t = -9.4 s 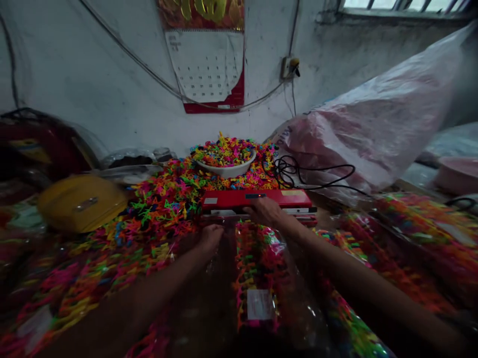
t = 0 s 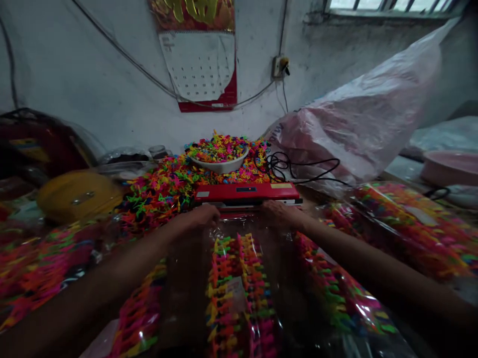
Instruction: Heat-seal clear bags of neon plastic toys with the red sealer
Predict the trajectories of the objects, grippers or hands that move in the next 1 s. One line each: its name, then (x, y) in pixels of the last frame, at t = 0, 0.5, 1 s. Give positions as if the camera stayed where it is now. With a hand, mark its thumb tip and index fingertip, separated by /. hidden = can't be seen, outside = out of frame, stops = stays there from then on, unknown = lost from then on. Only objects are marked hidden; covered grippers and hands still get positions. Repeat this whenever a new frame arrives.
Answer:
left hand: (212, 224)/(216, 227) (216, 221)/(212, 235) (217, 214)/(223, 216)

